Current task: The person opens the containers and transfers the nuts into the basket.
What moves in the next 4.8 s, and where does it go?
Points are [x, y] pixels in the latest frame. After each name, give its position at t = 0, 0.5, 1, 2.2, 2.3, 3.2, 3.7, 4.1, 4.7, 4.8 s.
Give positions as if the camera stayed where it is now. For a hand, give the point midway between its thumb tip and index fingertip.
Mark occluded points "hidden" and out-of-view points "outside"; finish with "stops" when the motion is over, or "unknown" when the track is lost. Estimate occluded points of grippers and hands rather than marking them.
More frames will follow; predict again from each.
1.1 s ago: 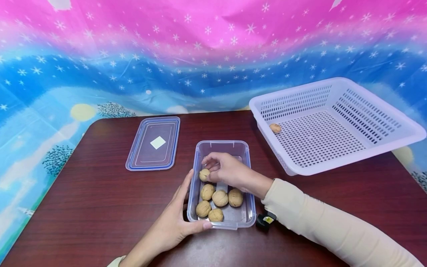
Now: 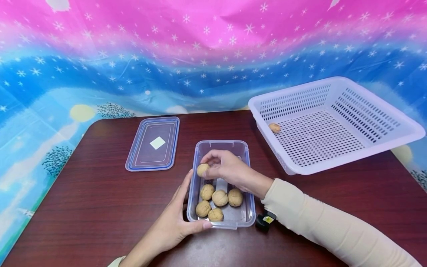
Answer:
walnut: [203, 171] [203, 169] [218, 161] [286, 130] [285, 132] [283, 143] [285, 144] stops
right hand: [203, 171] [204, 169] [220, 161] [285, 131] [284, 132] [284, 146] [286, 146] [289, 144] [295, 133] [295, 131]

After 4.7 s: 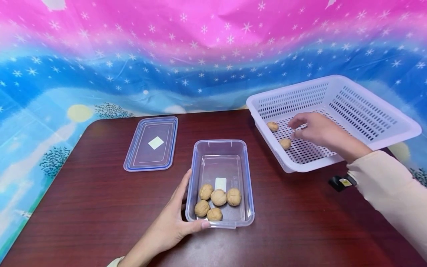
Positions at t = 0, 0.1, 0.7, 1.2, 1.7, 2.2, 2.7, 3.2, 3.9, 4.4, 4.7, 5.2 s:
walnut: [206, 192] [206, 192] [206, 192] [206, 192] [206, 192] [206, 192] [206, 192] [203, 192] [203, 188] [202, 180] [202, 179] [204, 175]
right hand: [293, 131] [293, 130] [284, 130] [268, 140] [243, 157] [216, 178] [206, 186] [205, 191] [204, 189] [202, 180] [200, 179] [204, 176]

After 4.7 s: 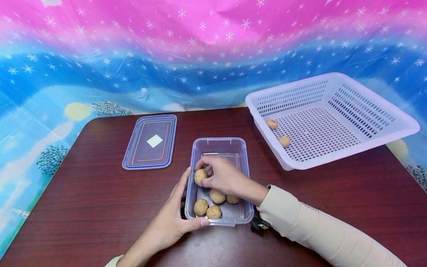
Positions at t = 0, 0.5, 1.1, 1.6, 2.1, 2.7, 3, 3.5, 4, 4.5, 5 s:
walnut: [201, 177] [203, 173] [247, 152] [291, 127] [298, 132] [299, 138] [300, 140] stops
right hand: [200, 178] [203, 175] [246, 152] [291, 127] [299, 130] [299, 138] [300, 140] [303, 139] [305, 139] [308, 128] [296, 122]

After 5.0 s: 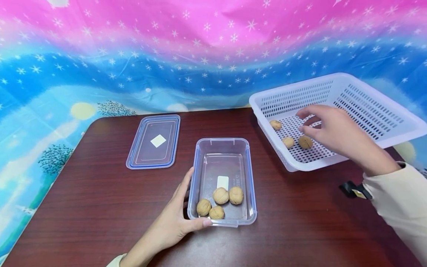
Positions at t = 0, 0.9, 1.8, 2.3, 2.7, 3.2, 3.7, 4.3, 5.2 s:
walnut: [221, 196] [221, 196] [221, 196] [221, 196] [220, 195] [218, 194] [217, 193] [215, 191] [259, 151]
right hand: [300, 122] [251, 157] [214, 186] [215, 197] [218, 198] [218, 199] [215, 199] [213, 194] [257, 148]

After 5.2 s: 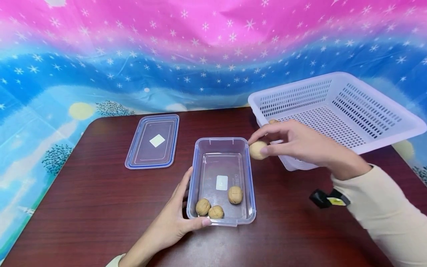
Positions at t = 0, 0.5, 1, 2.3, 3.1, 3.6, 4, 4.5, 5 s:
walnut: [258, 151] [298, 125] [313, 126] [317, 136] stops
right hand: [256, 147] [298, 124] [314, 125] [317, 135] [319, 128] [309, 121] [297, 125] [274, 141] [246, 164]

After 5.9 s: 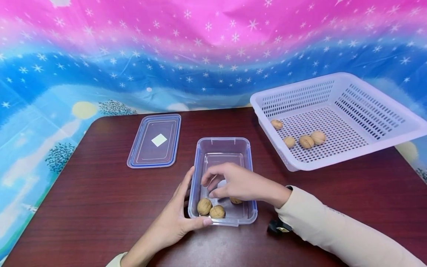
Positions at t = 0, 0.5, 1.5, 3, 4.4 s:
walnut: [205, 207] [205, 207] [203, 209] [202, 207] [257, 158]
right hand: [209, 192] [206, 198] [205, 207] [203, 210] [257, 158]

